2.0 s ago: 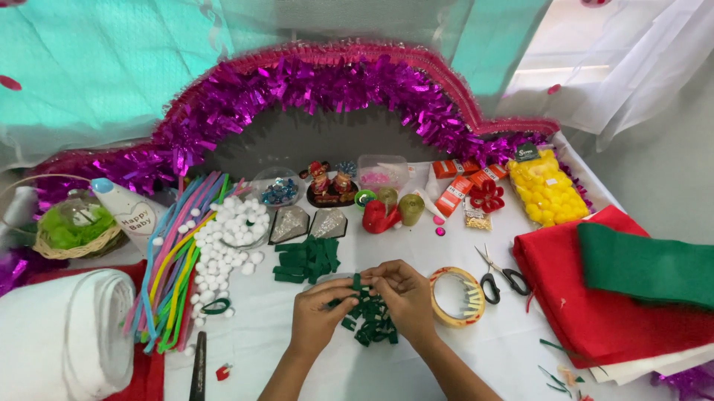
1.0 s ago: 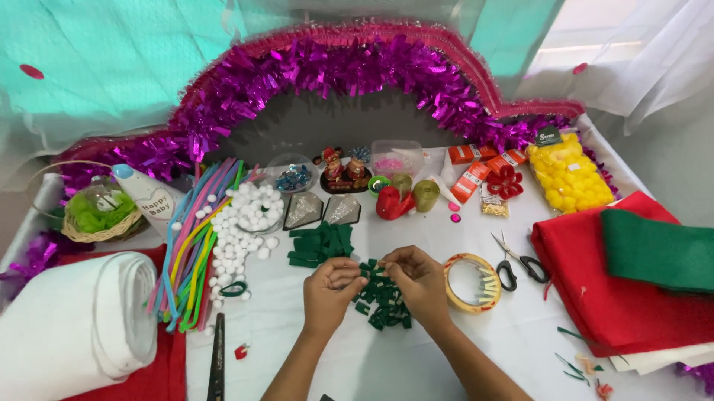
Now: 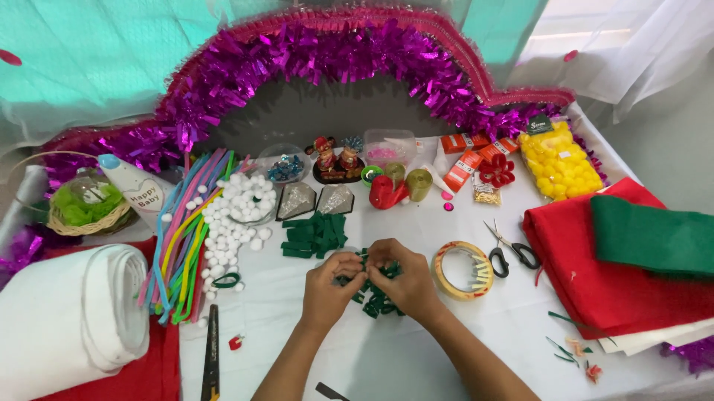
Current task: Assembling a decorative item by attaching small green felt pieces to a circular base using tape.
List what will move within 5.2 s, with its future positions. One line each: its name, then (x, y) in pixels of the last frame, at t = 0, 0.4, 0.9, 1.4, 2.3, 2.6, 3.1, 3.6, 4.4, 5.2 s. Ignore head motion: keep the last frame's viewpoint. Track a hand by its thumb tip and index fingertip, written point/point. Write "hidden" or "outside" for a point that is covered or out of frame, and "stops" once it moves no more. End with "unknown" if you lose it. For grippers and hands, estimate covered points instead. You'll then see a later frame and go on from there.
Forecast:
left hand: (366, 273)/(360, 260) (353, 265)/(349, 248) (356, 268)/(351, 251) (361, 271)/(356, 254) stops
right hand: (366, 267)/(368, 252) (372, 265)/(374, 250) (368, 266)/(372, 268) stops

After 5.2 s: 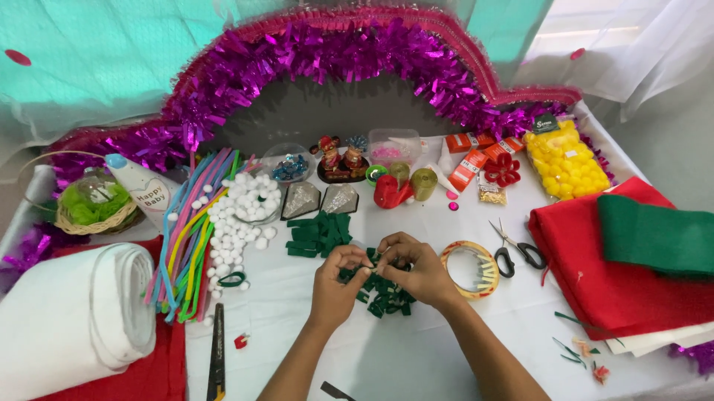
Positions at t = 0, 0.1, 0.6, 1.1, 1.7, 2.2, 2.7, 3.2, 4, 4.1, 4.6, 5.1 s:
left hand: (368, 268)/(365, 255) (368, 269)/(366, 256) (369, 268)/(369, 258) (370, 268)/(366, 257) (374, 267)/(375, 266) (376, 270)/(374, 273) (382, 278)/(377, 279) (383, 279)/(382, 272) (373, 268)/(370, 270) (377, 270)/(371, 264) (370, 264)/(369, 263) (375, 266)/(372, 270)
right hand: (378, 273)/(377, 268) (377, 272)/(376, 271) (376, 273)/(376, 270) (374, 273)/(375, 271) (377, 270)/(376, 272) (382, 271)/(383, 271) (382, 278)/(382, 269) (376, 281)/(380, 272) (374, 267)/(376, 267) (374, 265)/(376, 264) (375, 264)/(373, 254) (372, 263)/(374, 264)

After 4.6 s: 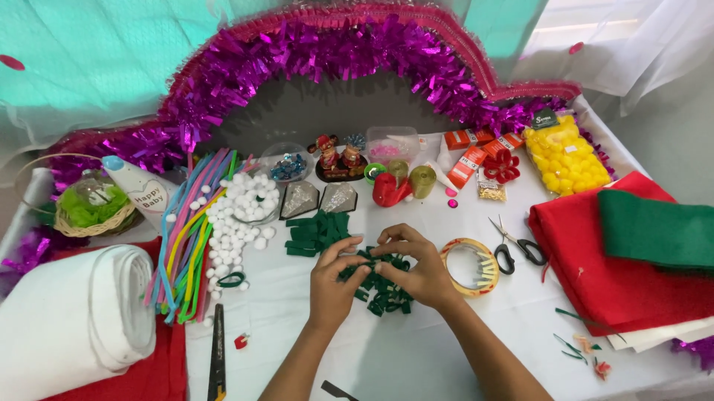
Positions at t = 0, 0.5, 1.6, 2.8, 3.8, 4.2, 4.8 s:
small green felt strip: hidden (301, 251) (295, 252) (292, 247) (290, 245) (283, 241) (365, 266)
roll of tape: (469, 266) (469, 266) (469, 266) (462, 268) (459, 267) (468, 283) (468, 283)
left hand: (368, 264)/(368, 263) (374, 265)/(370, 270) (299, 256)/(301, 249) (280, 249)/(284, 236) (293, 238)/(282, 241) (273, 244)/(266, 236) (360, 264)/(351, 251)
right hand: (373, 263)/(371, 253) (370, 263)/(372, 264) (378, 261)/(376, 263) (471, 256)/(480, 252) (484, 232)/(488, 233) (431, 235)/(432, 232) (380, 277)/(381, 277)

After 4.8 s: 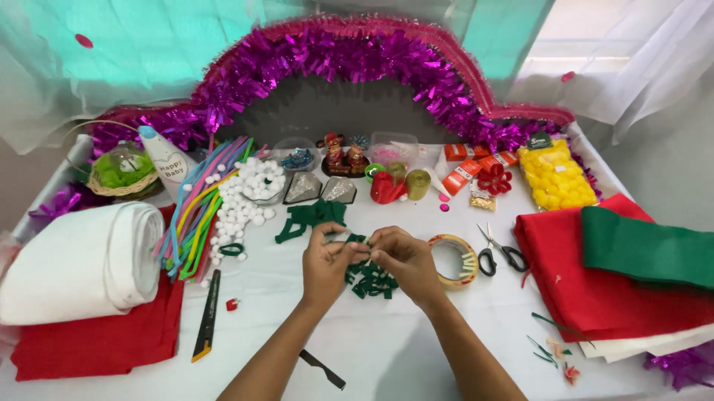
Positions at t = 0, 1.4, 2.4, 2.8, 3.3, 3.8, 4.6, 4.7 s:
small green felt strip: (356, 239) (366, 243) (367, 248) stops
left hand: (353, 242)/(346, 230) (364, 250)/(362, 240) (363, 249)/(364, 240) (364, 255)/(367, 245) (370, 256)/(369, 247) stops
right hand: (368, 253)/(370, 254) (385, 245)/(385, 247) (373, 258)/(374, 259) (384, 240)/(381, 245) (388, 234)/(381, 242) (383, 236)/(377, 245) (375, 242)/(371, 250) (375, 244)/(370, 252)

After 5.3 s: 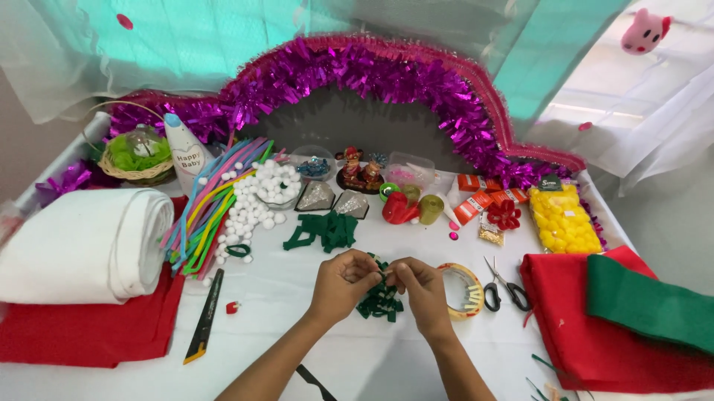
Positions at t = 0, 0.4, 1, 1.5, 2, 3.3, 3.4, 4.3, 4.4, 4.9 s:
right hand: (399, 263)/(384, 270) (387, 271)/(381, 268) (378, 277)/(379, 269) (382, 270)/(384, 267) (384, 273)/(379, 266) (384, 277)/(380, 267) (382, 277)/(380, 267) (387, 271)/(386, 262) (386, 271)/(385, 265) (389, 274)/(387, 255)

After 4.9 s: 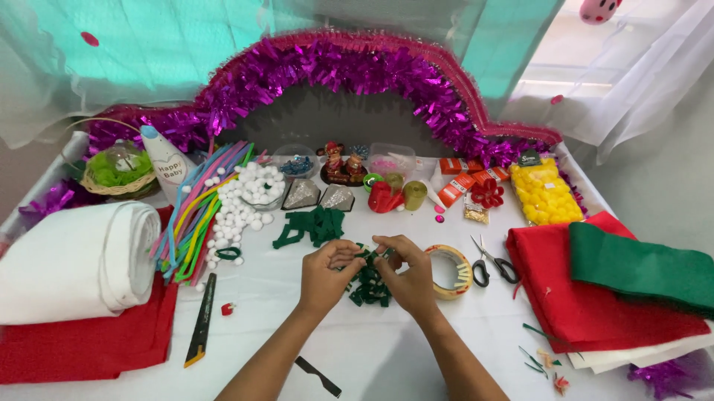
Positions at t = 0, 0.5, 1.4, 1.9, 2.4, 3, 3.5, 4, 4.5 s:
left hand: (363, 259)/(358, 248) (366, 263)/(364, 252) (366, 263)/(359, 251) (366, 262)/(362, 249) (295, 237)/(307, 223) (286, 242)/(290, 238) (289, 239)/(291, 238) (286, 239)/(291, 240) (290, 235)/(296, 230)
right hand: (377, 258)/(372, 240) (376, 256)/(372, 253) (376, 260)/(369, 250) (373, 259)/(369, 254) (407, 245)/(397, 233) (446, 241)/(436, 233) (465, 263)/(449, 261) (460, 268)/(454, 265) (460, 235)/(453, 234)

